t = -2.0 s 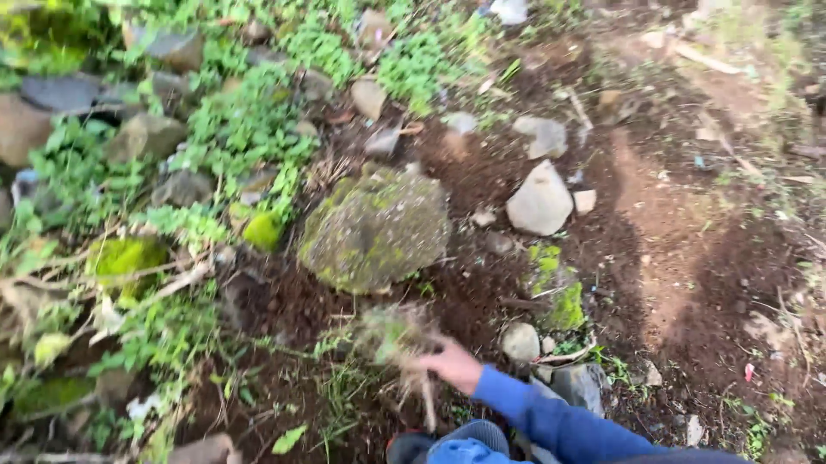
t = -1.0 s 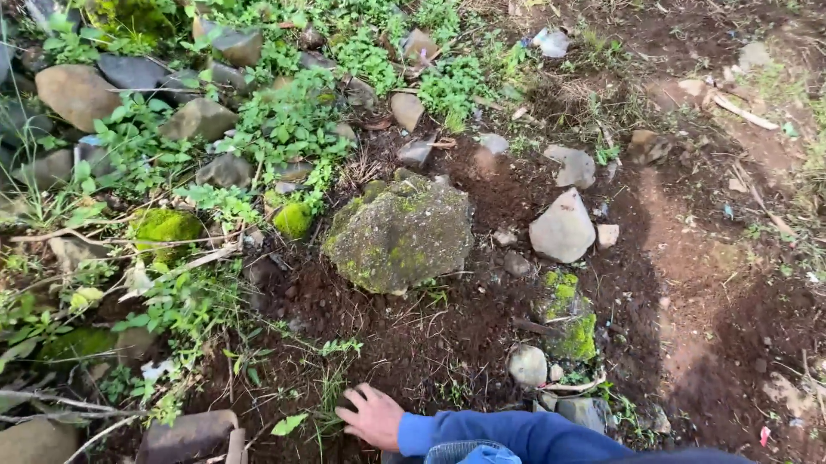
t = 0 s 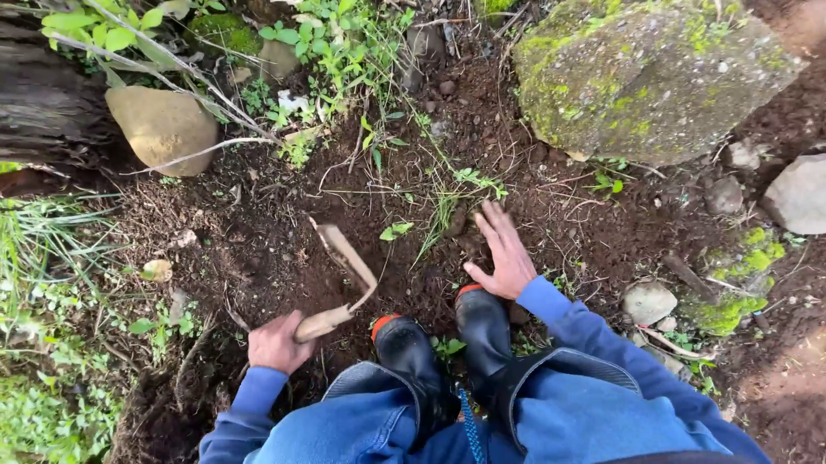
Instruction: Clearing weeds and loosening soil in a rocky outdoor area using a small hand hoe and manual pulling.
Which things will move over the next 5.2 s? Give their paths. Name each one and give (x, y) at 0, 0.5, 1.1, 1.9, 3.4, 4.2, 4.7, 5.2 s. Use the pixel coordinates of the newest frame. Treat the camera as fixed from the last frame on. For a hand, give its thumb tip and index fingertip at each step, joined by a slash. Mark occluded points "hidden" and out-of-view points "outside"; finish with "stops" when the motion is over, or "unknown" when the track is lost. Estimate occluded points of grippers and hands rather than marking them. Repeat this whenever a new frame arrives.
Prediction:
small hand hoe with wooden handle: (351, 290) (431, 249) (351, 331) (395, 244) (421, 195) (452, 269) (405, 266) (483, 260)
tuft of green grass and weeds: (441, 214) (468, 191) (472, 191) (472, 191) outside hidden hidden hidden
thin pale twig: (323, 238) (323, 238) (323, 238) (355, 220) hidden (358, 229) stops
left hand: (313, 331)/(301, 330) (372, 280)/(369, 269) (296, 356)/(294, 344) (343, 281)/(339, 272) (411, 196)/(414, 174) (389, 298)/(387, 284) (345, 294)/(341, 280) (403, 279)/(401, 267)
right hand: (465, 265)/(476, 214) (457, 289)/(464, 255) (428, 279)/(418, 262) (466, 267)/(512, 189) outside (523, 277)/(522, 245) (509, 326)/(529, 271) (609, 200)/(655, 179)

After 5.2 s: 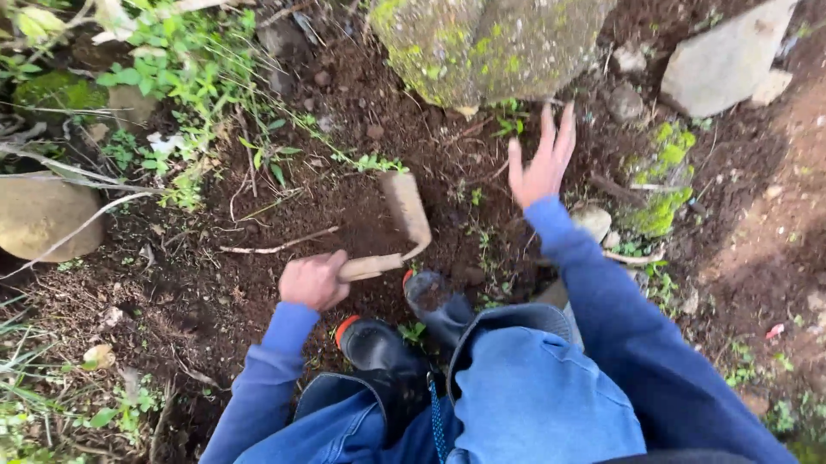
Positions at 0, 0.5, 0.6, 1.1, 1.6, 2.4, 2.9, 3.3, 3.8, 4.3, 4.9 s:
small hand hoe with wooden handle: (400, 242) (353, 255) (352, 256) (352, 258) (354, 284) (324, 249) (327, 246) (338, 257) (353, 270) (372, 249) (381, 223)
clump of small weeds, roots and soil: hidden (486, 233) (486, 233) (486, 233) (486, 230) (410, 195) (494, 196) outside hidden hidden hidden
left hand: (342, 283)/(336, 272) (310, 310)/(299, 302) (311, 309)/(300, 303) (314, 310)/(304, 307) (309, 327)/(300, 324) (305, 306)/(291, 303) (313, 296)/(296, 272) unknown
right hand: (510, 144)/(543, 110) (527, 201)/(538, 179) (523, 203)/(547, 186) (481, 278)/(520, 219) (485, 264)/(500, 242) (393, 248)/(419, 177) (474, 218)/(495, 215) outside (481, 244)/(511, 208) (461, 195)/(483, 157) (407, 153)/(398, 130)

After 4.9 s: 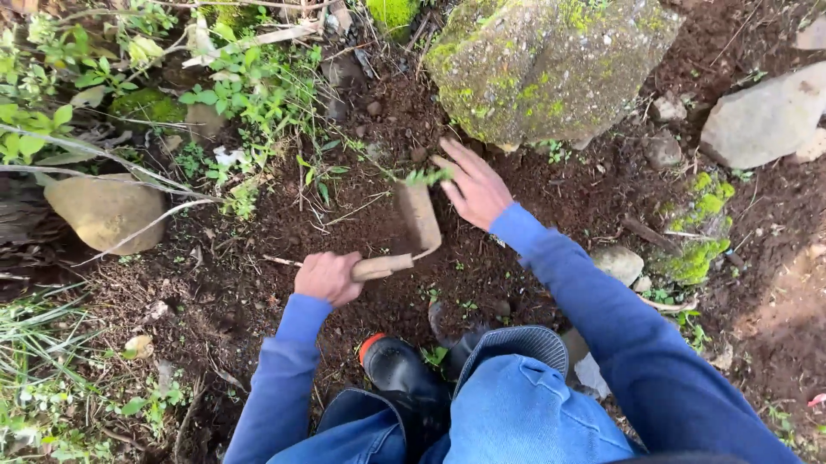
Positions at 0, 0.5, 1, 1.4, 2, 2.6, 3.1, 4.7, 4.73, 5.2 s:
small hand hoe with wooden handle: (413, 242) (375, 257) (376, 254) (373, 261) (376, 264) (424, 265) (337, 283) (388, 267) stops
handful of dark soil and roots: hidden hidden hidden hidden hidden hidden hidden (535, 210) (531, 214) (492, 244)
left hand: (350, 280)/(350, 273) (341, 309)/(332, 305) (345, 309)/(337, 304) (343, 312)/(334, 308) (320, 301)/(316, 298) (365, 298)/(361, 286) (290, 329)/(284, 323) (343, 306)/(334, 302) (343, 307)/(335, 303) (349, 309)/(340, 296)
right hand: (445, 179)/(439, 156) (445, 182)/(440, 181) (443, 196)/(438, 186) (438, 208)/(433, 182) (482, 264)/(482, 252) (457, 207)/(462, 174) (471, 240)/(475, 220) (516, 235)/(543, 196) (501, 241)/(541, 190) (479, 279)/(483, 239)

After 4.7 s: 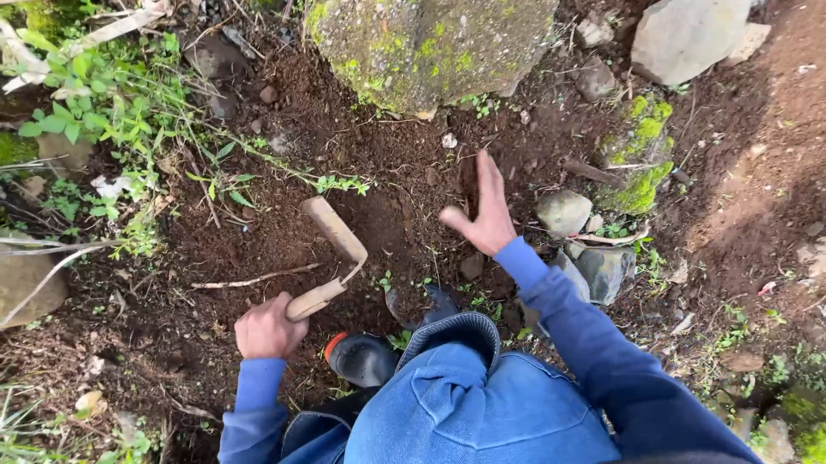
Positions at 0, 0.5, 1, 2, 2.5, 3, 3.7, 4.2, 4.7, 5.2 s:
small hand hoe with wooden handle: (338, 263) (332, 259) (333, 266) (336, 279) (337, 279) (338, 281) (339, 275) (343, 276) (335, 276) (337, 273)
handful of dark soil and roots: (465, 180) (436, 216) outside hidden hidden hidden hidden hidden hidden hidden
small brown stone: (472, 266) hidden hidden (443, 171) (453, 170) (453, 170) (453, 170) hidden hidden hidden
right hand: (438, 217)/(470, 151) (430, 255)/(425, 213) outside (437, 231)/(452, 185) (397, 272)/(399, 268) (440, 276)/(415, 260) (369, 243)/(355, 191) (408, 199)/(433, 139) (432, 257)/(417, 231) (677, 36)/outside

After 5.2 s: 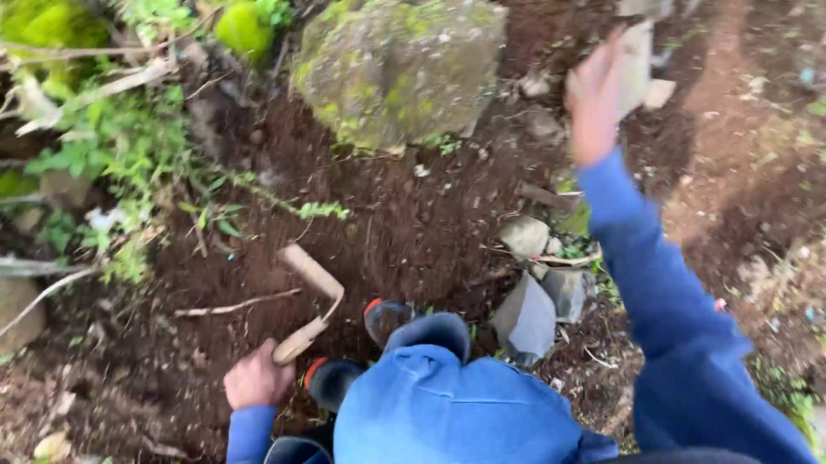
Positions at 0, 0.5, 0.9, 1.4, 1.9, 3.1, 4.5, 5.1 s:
right hand: (587, 93)/(607, 55) (410, 280)/(426, 237) (333, 224)/(327, 183) (384, 256)/(374, 248) (358, 205)/(360, 198) (372, 262)/(382, 202) (432, 142)/(433, 142) (469, 148)/(476, 145)

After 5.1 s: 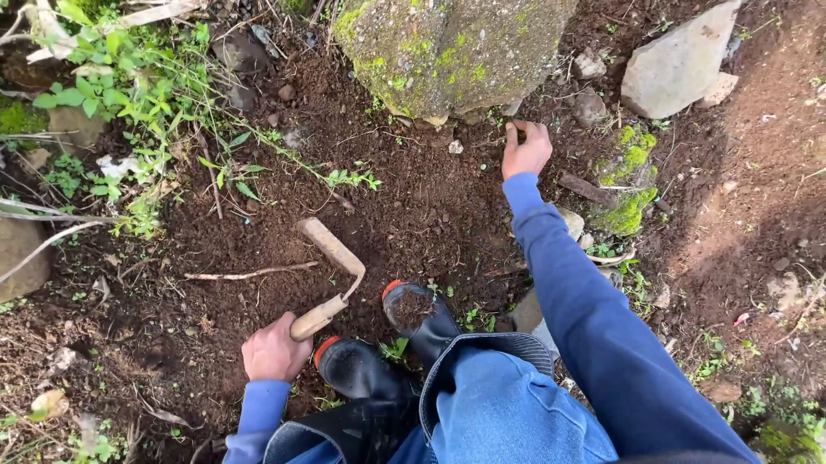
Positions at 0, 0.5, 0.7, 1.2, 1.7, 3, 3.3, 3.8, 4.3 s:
clump of soil and debris: hidden hidden hidden hidden hidden hidden hidden (426, 236) outside
right hand: (511, 123)/(518, 120) (489, 113)/(494, 105) (504, 113)/(505, 111) (497, 111)/(497, 108) (500, 123)/(500, 120) (400, 272)/(386, 217) (427, 279)/(402, 243) (432, 247)/(423, 223) outside

